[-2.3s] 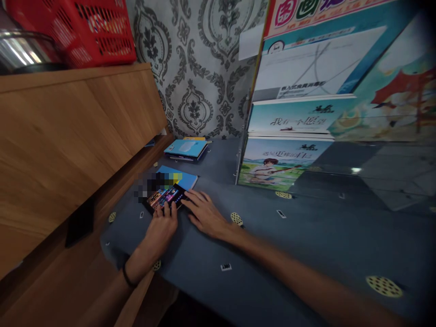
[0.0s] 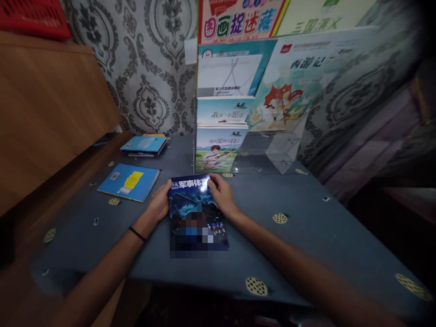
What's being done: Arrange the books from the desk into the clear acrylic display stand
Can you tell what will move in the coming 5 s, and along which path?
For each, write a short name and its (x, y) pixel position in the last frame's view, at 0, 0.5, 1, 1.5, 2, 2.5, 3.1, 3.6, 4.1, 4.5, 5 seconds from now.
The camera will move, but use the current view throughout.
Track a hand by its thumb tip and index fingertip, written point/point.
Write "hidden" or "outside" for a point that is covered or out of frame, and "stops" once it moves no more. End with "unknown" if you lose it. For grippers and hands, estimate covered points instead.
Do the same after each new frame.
dark blue military sports book: (196, 213) (195, 216) (194, 218) (194, 221) (190, 222) (194, 224) (196, 220) (196, 219) (188, 216) stops
right hand: (206, 180)/(203, 176) (176, 208)/(173, 184) (196, 208)/(198, 187) (196, 210)/(197, 191) (191, 228)/(191, 205) (211, 251)/(202, 217) (216, 208)/(206, 189) (212, 213)/(201, 201) (193, 215)/(187, 211) (178, 195)/(175, 184) (194, 207)/(195, 189)

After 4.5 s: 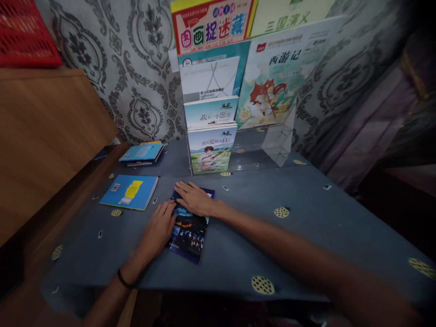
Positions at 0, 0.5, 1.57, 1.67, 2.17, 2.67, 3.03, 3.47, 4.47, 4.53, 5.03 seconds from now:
dark blue military sports book: (189, 223) (188, 221) (189, 210) (187, 181) (208, 232) (206, 226) (205, 226) (222, 203) (308, 90) (303, 89) (282, 94)
left hand: (174, 213)/(179, 207) (173, 214)/(178, 207) (179, 189)/(177, 190) (177, 176)/(177, 178) (199, 255)/(209, 237) (196, 250)/(212, 236) (192, 246)/(210, 235) (194, 212)/(193, 205) (272, 104)/(270, 103) (270, 100)/(269, 98) (256, 107)/(254, 97)
right hand: (177, 200)/(174, 189) (194, 210)/(193, 192) (205, 306)/(178, 290) (207, 311)/(180, 290) (186, 298)/(171, 246) (181, 225)/(179, 202) (232, 243)/(217, 218) (249, 214)/(242, 206) (345, 95)/(321, 101) (339, 91)/(319, 97) (303, 102)/(295, 100)

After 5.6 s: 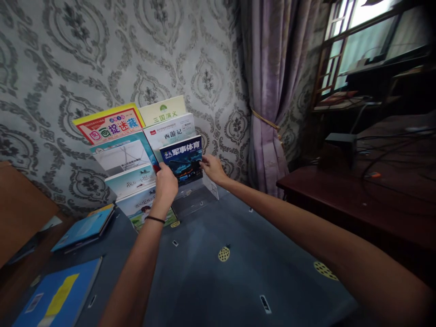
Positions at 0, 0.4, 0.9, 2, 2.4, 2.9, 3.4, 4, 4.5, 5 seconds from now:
dark blue military sports book: (183, 163) (185, 168) (185, 168) (184, 168) (185, 168) (186, 168) (188, 168) (191, 171) (190, 171) (187, 172)
left hand: (166, 174)/(166, 168) (175, 178)/(162, 165) (179, 180)/(170, 170) (177, 184)/(167, 170) (178, 186)/(168, 170) (180, 187)/(170, 171) (180, 186)/(170, 172) (180, 190)/(171, 174) (181, 212)/(180, 194) (58, 286)/(50, 280)
right hand: (198, 163)/(195, 163) (202, 166)/(199, 164) (205, 166)/(200, 162) (206, 168)/(198, 165) (207, 167)/(199, 164) (209, 166)/(200, 158) (209, 166)/(203, 157) (212, 170)/(205, 161) (208, 181)/(205, 173) (183, 245)/(184, 244)

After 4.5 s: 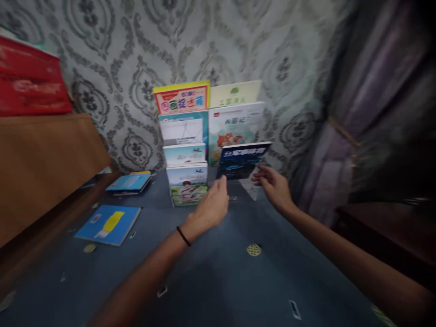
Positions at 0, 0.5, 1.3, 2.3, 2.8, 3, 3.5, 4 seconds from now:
light blue book with yellow heart: (109, 223) (108, 225) (166, 292) (170, 296) (160, 267) (159, 267) (159, 244) (160, 229)
left hand: (223, 197)/(224, 180) (110, 216)/(105, 210) (153, 248)/(160, 231) (160, 310)/(163, 276) unknown
right hand: (255, 178)/(253, 169) (216, 227)/(213, 226) (144, 293)/(140, 299) (168, 268)/(162, 244) (168, 275)/(165, 244) (173, 272)/(167, 258) (178, 270)/(169, 255) (171, 235)/(170, 232)

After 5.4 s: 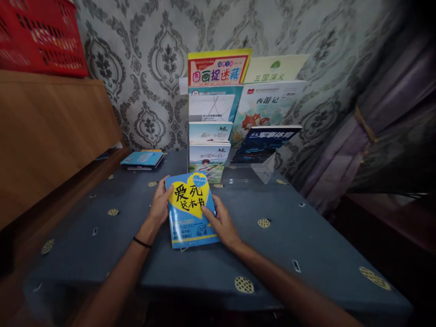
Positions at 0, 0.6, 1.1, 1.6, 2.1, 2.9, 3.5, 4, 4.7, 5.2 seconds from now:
light blue book with yellow heart: (191, 210) (190, 225) (192, 225) (192, 223) (192, 221) (189, 223) (188, 223) (188, 222) (204, 215) (251, 198)
left hand: (175, 184)/(172, 177) (166, 194)/(170, 188) (166, 193)/(167, 187) (179, 201)/(183, 196) (203, 229)/(211, 223) (191, 224)/(197, 218) (174, 201)/(172, 196) (175, 199)/(171, 192) (195, 187)/(190, 179) (232, 183)/(226, 190)
right hand: (201, 206)/(202, 199) (172, 236)/(163, 230) (179, 208)/(177, 196) (197, 194)/(191, 188) (200, 190)/(192, 186) (194, 225)/(194, 209) (193, 238)/(191, 219) (195, 226)/(195, 208) (213, 191)/(215, 175) (272, 201)/(254, 195)

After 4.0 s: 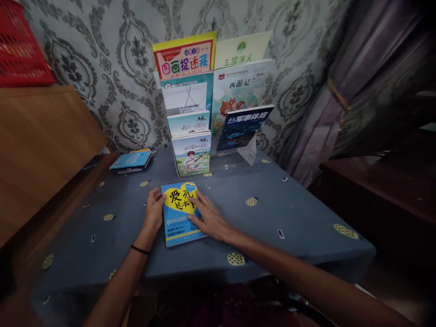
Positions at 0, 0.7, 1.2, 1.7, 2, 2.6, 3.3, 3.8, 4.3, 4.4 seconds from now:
light blue book with yellow heart: (183, 213) (193, 204) (232, 181) (259, 115) (257, 108) (253, 117) (239, 126) stops
left hand: (167, 194)/(163, 189) (179, 179)/(175, 173) (212, 170)/(208, 177) (243, 108)/(240, 114) (240, 99)/(236, 106) (237, 110)/(235, 115) (223, 123)/(223, 122) stops
right hand: (188, 217)/(187, 200) (199, 180)/(201, 165) (250, 180)/(236, 177) (275, 116)/(268, 108) (269, 108)/(265, 99) unknown

